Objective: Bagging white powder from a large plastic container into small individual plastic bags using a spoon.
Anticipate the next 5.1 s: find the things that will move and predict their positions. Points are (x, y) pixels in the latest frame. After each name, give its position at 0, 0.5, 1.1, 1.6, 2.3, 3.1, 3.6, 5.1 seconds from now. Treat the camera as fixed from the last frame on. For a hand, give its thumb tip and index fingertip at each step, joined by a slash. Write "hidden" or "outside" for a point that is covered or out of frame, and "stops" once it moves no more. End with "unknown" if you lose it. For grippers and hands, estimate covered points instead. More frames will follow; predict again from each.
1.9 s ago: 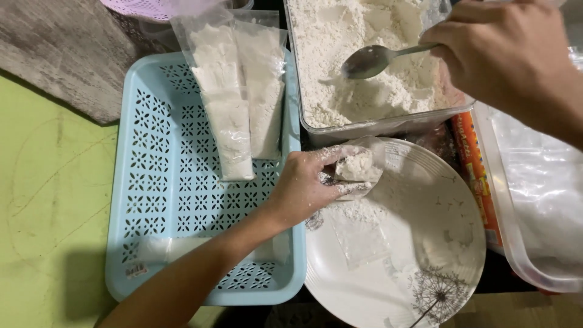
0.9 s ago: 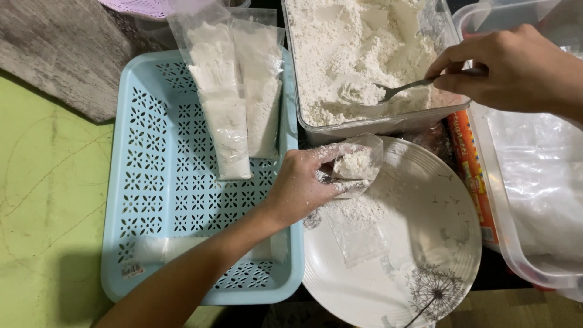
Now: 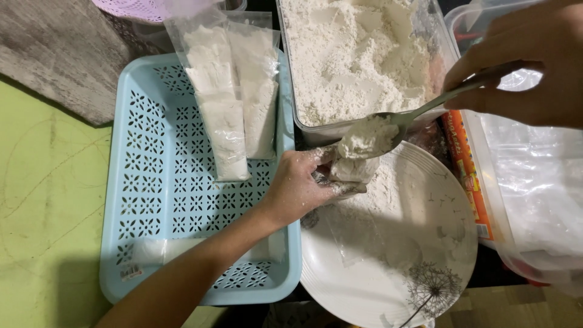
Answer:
metal spoon: (408, 117) (411, 114) (375, 126) (364, 139) (373, 147) (384, 52) (378, 90) (394, 101)
left hand: (365, 193)/(358, 158) (362, 193)/(356, 149) (362, 192)/(355, 163) (358, 194)/(345, 164) (354, 186)/(348, 159) (324, 177)/(342, 142) (332, 178)/(342, 140) (338, 188)/(344, 142)
right hand: (440, 108)/(442, 94) (444, 95)/(443, 84) (407, 110)/(400, 103) (395, 120)/(419, 125) (400, 135)/(416, 129) (428, 29)/(413, 35) (420, 79)/(408, 77) (440, 94)/(431, 88)

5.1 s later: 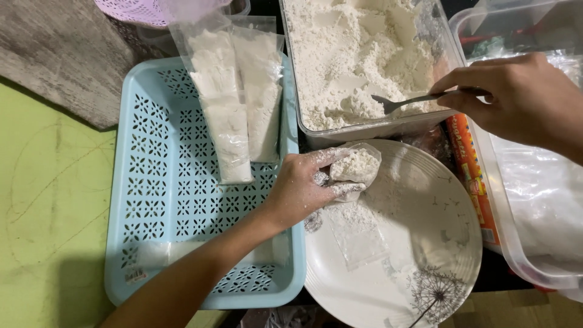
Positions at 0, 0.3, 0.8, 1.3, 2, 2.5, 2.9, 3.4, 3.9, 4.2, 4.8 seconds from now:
metal spoon: (399, 104) (399, 103) (405, 101) (421, 119) (406, 143) (400, 151) (392, 153) (391, 157) (380, 162) (377, 165) (392, 158)
left hand: (343, 191)/(350, 146) (340, 186)/(349, 144) (350, 190)/(347, 145) (361, 195)/(349, 149) (361, 196)/(351, 148) (345, 184)/(354, 154) (359, 191)/(351, 167) (358, 189)/(354, 161) (359, 194)/(352, 161) (359, 194)/(353, 156) (348, 177)/(350, 152)
right hand: (446, 98)/(437, 92) (446, 97)/(437, 90) (455, 94)/(443, 85) (485, 110)/(464, 92) (485, 118)/(446, 115) (481, 129)/(437, 126) (469, 149)/(435, 147) (462, 169)/(432, 156) (438, 171)/(415, 166) (432, 170)/(408, 167) (467, 159)/(445, 151)

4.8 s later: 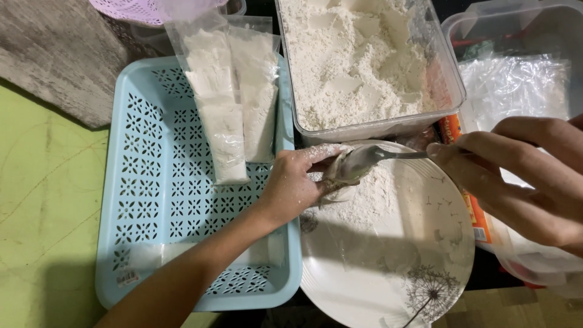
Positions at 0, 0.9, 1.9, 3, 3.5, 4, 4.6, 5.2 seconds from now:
metal spoon: (388, 155) (347, 183) (363, 185) (364, 186) (357, 198) (381, 125) (390, 74) (387, 91)
small clear plastic bag: (341, 184) (354, 175) (359, 175) (360, 174) (360, 182) stops
left hand: (345, 175)/(347, 150) (353, 199)/(340, 180) (363, 194)/(363, 161) (358, 190)/(333, 189) (361, 191)/(345, 176) (345, 192)/(333, 176) (342, 189)/(326, 188) (344, 183)/(335, 182)
right hand: (461, 155)/(440, 147) (379, 185)/(368, 174) (395, 179)/(392, 175) (395, 182)/(396, 174) (384, 194)/(384, 179) (425, 123)/(418, 110) (434, 60)/(417, 60) (429, 87)/(421, 81)

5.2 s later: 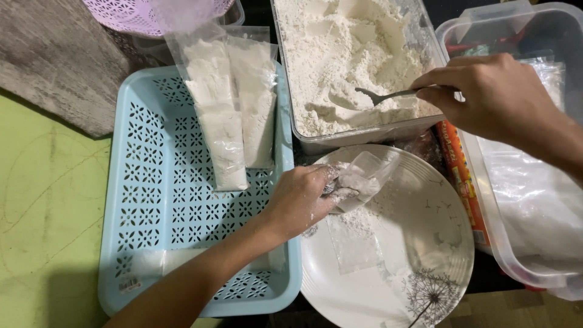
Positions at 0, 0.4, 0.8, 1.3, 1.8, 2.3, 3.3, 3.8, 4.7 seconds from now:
metal spoon: (383, 97) (389, 103) (424, 121) (436, 135) (439, 147) (442, 144) (418, 124) (393, 138) (413, 112)
left hand: (342, 189)/(333, 188) (346, 187)/(342, 180) (336, 192)/(321, 194) (347, 189)/(348, 175) (353, 189)/(348, 171) (353, 186)/(347, 167) (353, 185)/(352, 165) (350, 187)/(346, 160) (347, 183)/(351, 167)
right hand: (423, 93)/(415, 88) (432, 94)/(423, 89) (483, 107)/(464, 98) (504, 126)/(477, 109) (504, 135)/(480, 120) (506, 130)/(485, 119) (469, 103)/(450, 88) (424, 131)/(419, 115) (479, 105)/(482, 112)

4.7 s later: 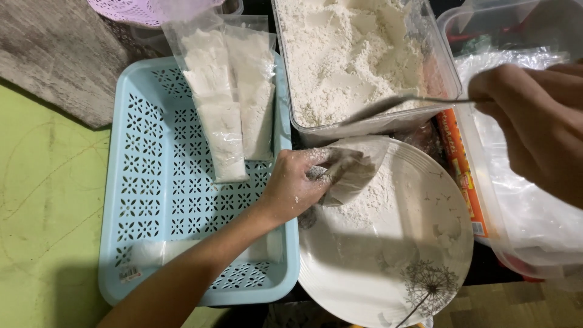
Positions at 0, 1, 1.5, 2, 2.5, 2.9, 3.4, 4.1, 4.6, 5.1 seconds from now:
metal spoon: (412, 98) (446, 131) (437, 105) (451, 92) (465, 96) (443, 99) (472, 67) (373, 132) (370, 151) (388, 137)
small clear plastic bag: (350, 180) (370, 173) (373, 160) (380, 151) (380, 157) (374, 152) (385, 157) (355, 161) (357, 182) (358, 182)
left hand: (346, 171)/(349, 155) (355, 196)/(350, 186) (357, 203)/(352, 166) (355, 188)/(346, 168) (352, 179)/(354, 174) (353, 191)/(354, 153) (344, 185)/(340, 182) (353, 179)/(337, 183) (345, 159)/(321, 178) (352, 176)/(358, 159)
right hand: (479, 90)/(481, 97) (399, 156)/(401, 142) (401, 132)/(398, 125) (398, 131)/(398, 126) (401, 133)/(397, 126) (390, 147)/(397, 140) (408, 129)/(399, 125) (376, 165)/(366, 145) (375, 165)/(368, 156) (379, 161)/(388, 163)

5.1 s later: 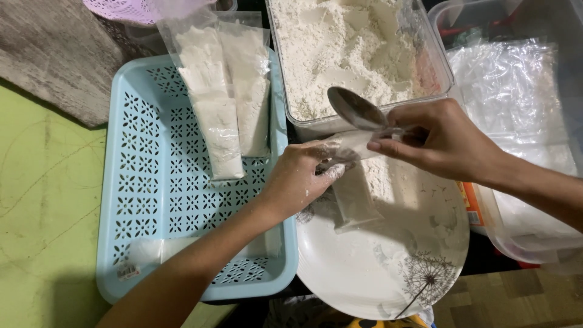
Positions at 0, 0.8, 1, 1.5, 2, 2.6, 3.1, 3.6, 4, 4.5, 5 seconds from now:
metal spoon: (383, 128) (377, 194) (376, 192) (370, 204) (363, 192) (377, 99) (376, 38) (371, 79) (371, 83) (381, 80) (387, 83)
left hand: (348, 168)/(353, 150) (357, 182)/(356, 157) (357, 183)/(354, 163) (355, 173)/(346, 163) (357, 179)/(331, 180) (344, 166)/(349, 152) (338, 164)/(350, 150) (345, 159)/(350, 149) (345, 157)/(346, 147) stops
right hand: (374, 151)/(383, 153) (372, 170)/(370, 162) (375, 169)/(372, 161) (371, 192)/(372, 179) (383, 165)/(362, 161) (408, 109)/(396, 87) (411, 24)/(392, 29) (395, 66)/(386, 71) (407, 74)/(395, 73) (418, 73)/(407, 70) (425, 76)/(417, 69)

